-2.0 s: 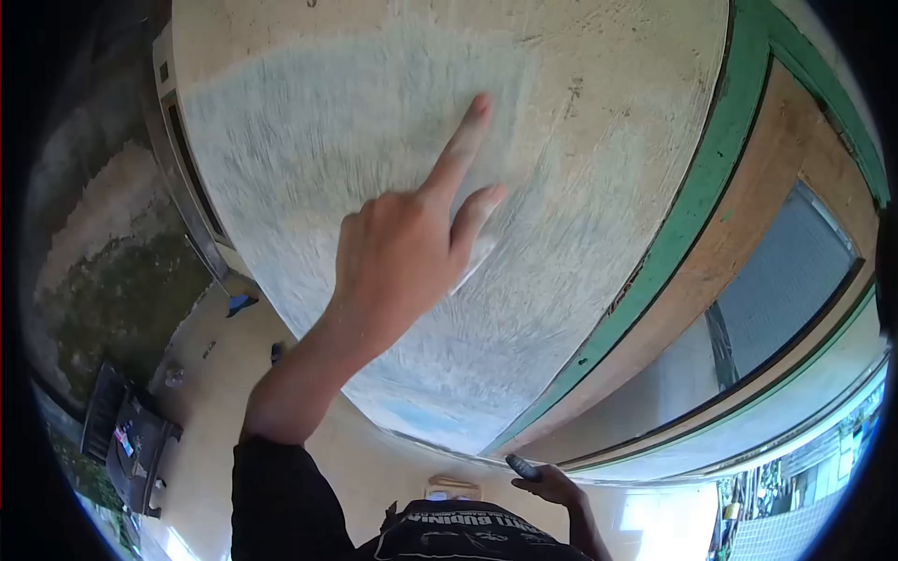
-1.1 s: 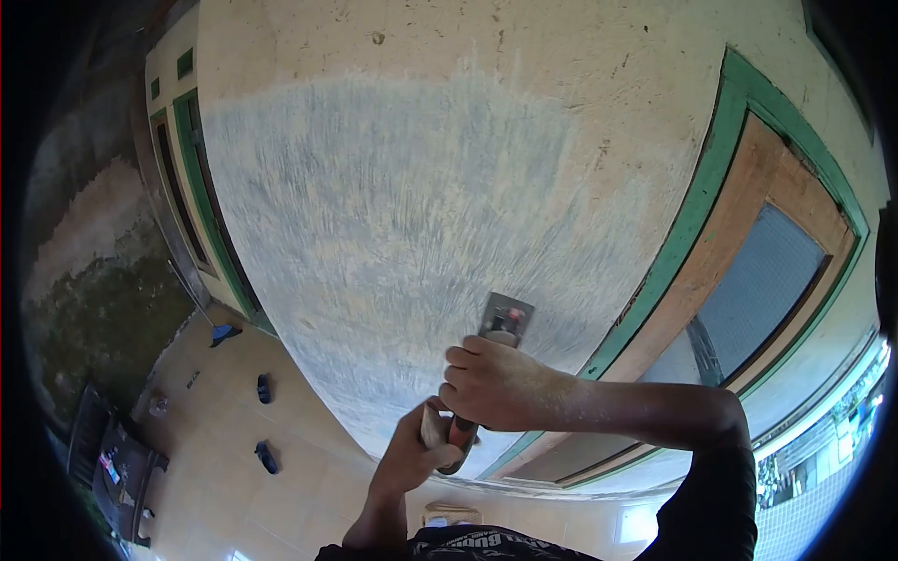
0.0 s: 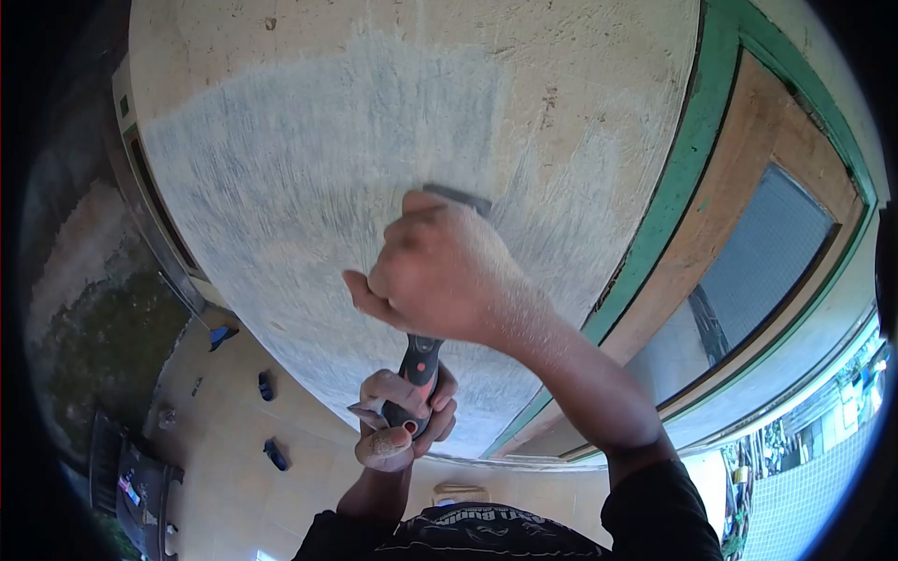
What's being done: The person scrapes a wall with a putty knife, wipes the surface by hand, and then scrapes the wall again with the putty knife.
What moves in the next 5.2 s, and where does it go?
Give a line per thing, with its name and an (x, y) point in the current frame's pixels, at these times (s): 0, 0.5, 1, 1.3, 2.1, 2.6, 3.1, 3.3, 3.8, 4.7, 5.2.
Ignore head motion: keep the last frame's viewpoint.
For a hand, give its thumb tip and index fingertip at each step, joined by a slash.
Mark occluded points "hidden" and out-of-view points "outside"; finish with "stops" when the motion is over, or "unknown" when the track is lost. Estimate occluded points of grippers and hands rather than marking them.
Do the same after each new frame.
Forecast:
putty knife with black and orange handle: (435, 302) (436, 285) (437, 299) (435, 284) (444, 292) (440, 267) (443, 303) (446, 278) (448, 288) (437, 257) (436, 236)
folded piece of sandpaper: (368, 414) (366, 401) (365, 412) (361, 396) (376, 411) (366, 391) (377, 413) (368, 395) (375, 408) (351, 388) (341, 368)
left hand: (402, 425)/(417, 415) (410, 398)/(418, 400) (409, 411)/(414, 410) (403, 397)/(405, 401) (423, 399)/(419, 407) (411, 387)/(411, 392) (422, 407)/(416, 416) (417, 394)/(408, 406) (417, 399)/(411, 409) (400, 388)/(389, 399) (394, 365)/(383, 377)
right hand: (358, 278)/(425, 290) (366, 267)/(429, 283) (368, 269)/(427, 289) (363, 257)/(423, 278) (369, 259)/(429, 279) (365, 235)/(426, 254) (381, 268)/(434, 288) (373, 238)/(436, 264) (375, 250)/(436, 274) (359, 215)/(423, 244) (359, 199)/(424, 231)

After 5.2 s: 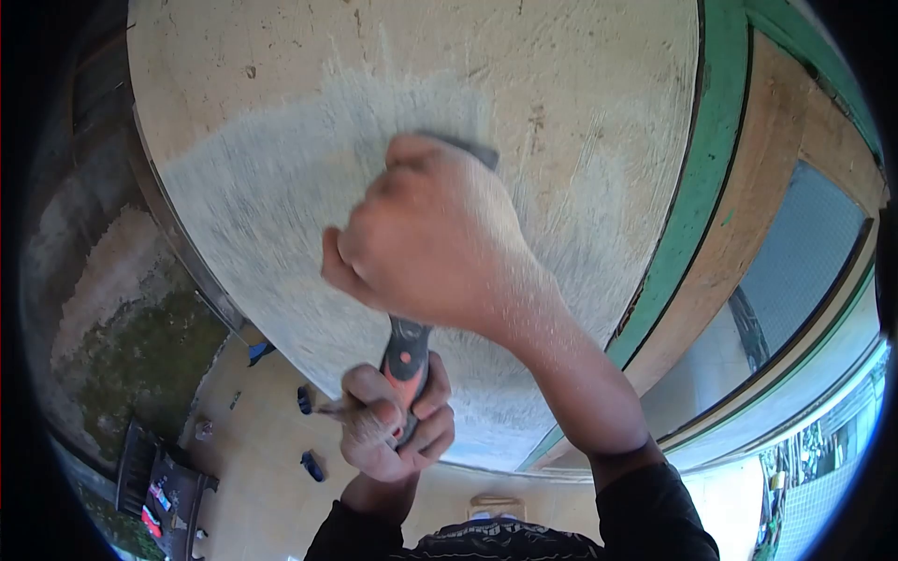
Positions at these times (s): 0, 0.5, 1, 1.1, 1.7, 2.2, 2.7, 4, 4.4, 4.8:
putty knife with black and orange handle: (424, 278) (431, 313) (417, 263) (425, 292) (430, 284) (431, 294) (438, 293) (439, 302) (493, 418) (548, 421)
folded piece of sandpaper: (334, 410) (350, 439) (325, 402) (340, 431) (371, 429) (379, 437) (390, 425) (383, 413) (450, 485) (437, 477)
left hand: (383, 410)/(378, 417) (395, 440)/(390, 448) (374, 406)/(373, 420) (386, 429)/(383, 436) (422, 408)/(414, 407) (424, 410)/(422, 412) (428, 394)/(431, 393) (417, 396)/(433, 405) (473, 474)/(475, 485) (467, 468)/(469, 473)
right hand: (343, 245)/(412, 273) (348, 272)/(415, 301) (338, 234)/(408, 261) (337, 238)/(407, 271) (344, 248)/(414, 280) (351, 260)/(418, 284) (357, 271)/(422, 288) (363, 274)/(408, 288) (476, 451)/(467, 449) (532, 442)/(523, 439)

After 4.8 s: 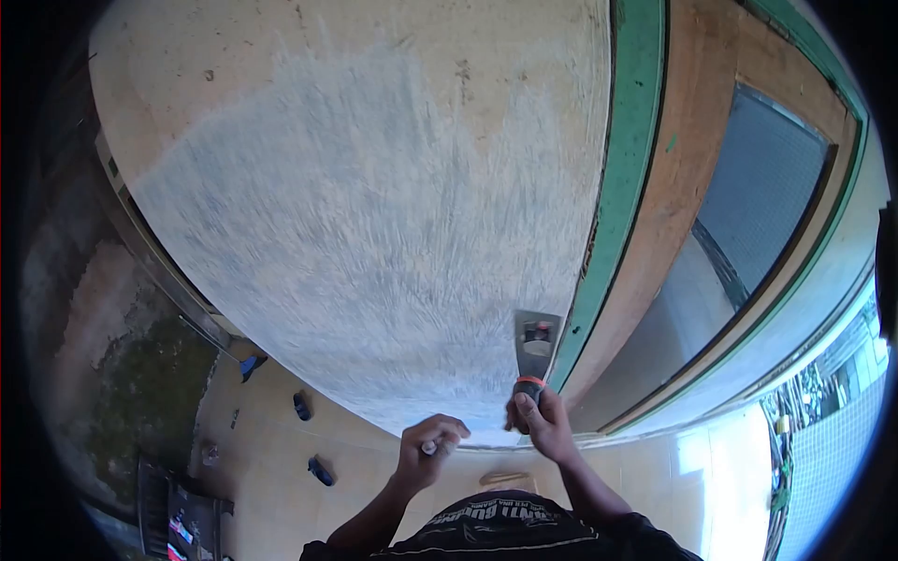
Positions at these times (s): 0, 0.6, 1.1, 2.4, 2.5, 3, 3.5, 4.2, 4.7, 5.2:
putty knife with black and orange handle: (530, 376) (560, 499) (576, 470) outside (544, 560) (535, 558) (527, 513) (526, 527) (518, 542) (507, 530)
left hand: (457, 434)/(460, 439) (447, 506)/(441, 507) (437, 495)/(436, 503) (404, 531)/(402, 534) (401, 540)/(398, 543) (403, 544)/(402, 548) (418, 544)/(415, 549) (418, 537)/(415, 539) (407, 553)/(406, 556) (421, 559)/(420, 560)
right hand: (518, 398)/(508, 397) (561, 511)/(569, 512) (574, 477)/(578, 479) outside outside (529, 560)/outside (520, 517)/(522, 522) (520, 535)/(522, 537) (512, 548)/(516, 551) (502, 536)/(506, 539)

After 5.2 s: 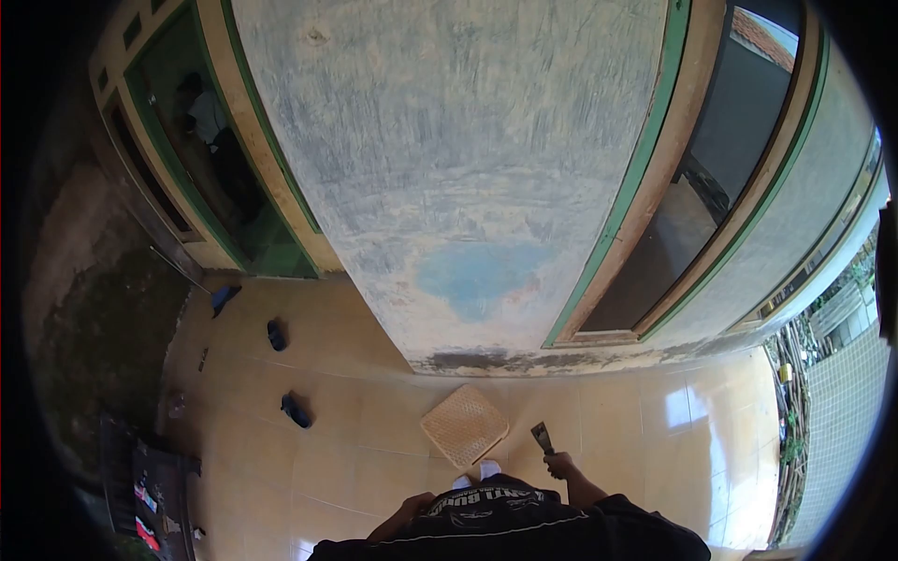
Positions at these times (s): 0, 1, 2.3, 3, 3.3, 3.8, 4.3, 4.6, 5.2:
putty knife with black and orange handle: (549, 450) (543, 472) (533, 372) (632, 313) (697, 97) outside outside outside outside
left hand: (434, 503)/(431, 506) (430, 419)/(425, 431) (418, 100)/(419, 97) outside outside outside unknown
right hand: (542, 459)/(547, 464) (563, 485)/(566, 486) (527, 375)/(534, 383) (611, 312)/(622, 317) (692, 106)/(708, 104) outside outside unknown

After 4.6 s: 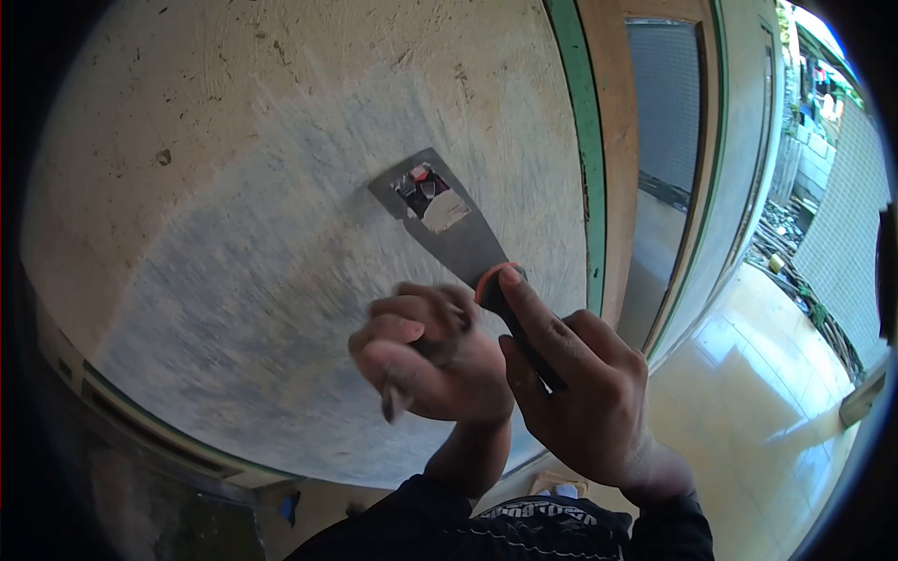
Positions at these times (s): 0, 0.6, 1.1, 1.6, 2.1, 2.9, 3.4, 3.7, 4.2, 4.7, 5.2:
putty knife with black and orange handle: (488, 273) (495, 262) (464, 236) (454, 237) (460, 224) (479, 230) (474, 182) (468, 184) (476, 241) (464, 175) (476, 215)
folded piece of sandpaper: (394, 398) (440, 254) (408, 225) (404, 222) (401, 203) (420, 212) (409, 165) (404, 167) (424, 222) (404, 160) hidden
left hand: (377, 362)/(410, 326) (501, 244)/(523, 207) (478, 216)/(489, 199) (476, 203)/(475, 185) (474, 184)/(483, 172) (498, 197)/(494, 181) (495, 153)/(490, 138) (490, 148)/(485, 132) (500, 198)/(499, 182) (490, 149)/(489, 137) (494, 181)/(499, 166)
right hand: (527, 354)/(518, 276) (536, 352)/(532, 282) (515, 346)/(506, 265) (497, 344)/(485, 258) (497, 331)/(489, 228) (530, 337)/(514, 254) (532, 305)/(521, 209) (527, 310)/(514, 205) (529, 347)/(515, 262) (521, 296)/(507, 199) (534, 331)/(520, 243)

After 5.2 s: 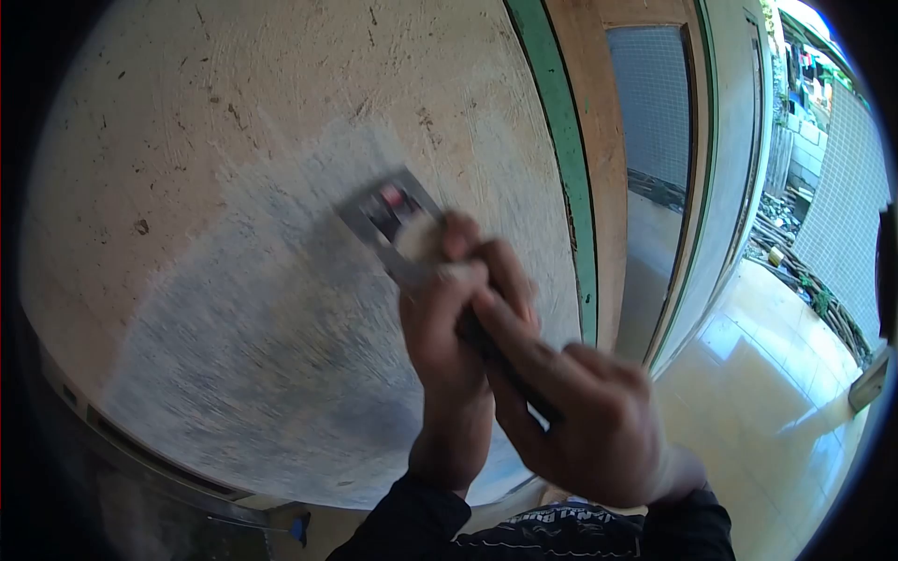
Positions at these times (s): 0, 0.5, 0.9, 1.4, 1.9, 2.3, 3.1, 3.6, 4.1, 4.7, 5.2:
putty knife with black and orange handle: (449, 285) (478, 316) (479, 308) (468, 276) (479, 282) (473, 259) (461, 219) (463, 219) (461, 194) (481, 290) (473, 275)
left hand: (465, 252)/(469, 234) (495, 287)/(495, 271) (497, 284)/(491, 269) (489, 259)/(487, 245) (496, 271)/(491, 248) (491, 243)/(486, 221) (482, 212)/(479, 188) (481, 199)/(481, 173) (482, 174)/(482, 156) (501, 271)/(502, 253) (481, 269)/(481, 249)
right hand: (512, 386)/(492, 310) (521, 399)/(511, 331) (522, 395)/(512, 321) (523, 373)/(508, 298) (537, 374)/(517, 302) (537, 367)/(515, 291) (543, 330)/(518, 242) (531, 328)/(510, 245) (536, 310)/(516, 215) (536, 389)/(518, 313) (538, 371)/(513, 298)

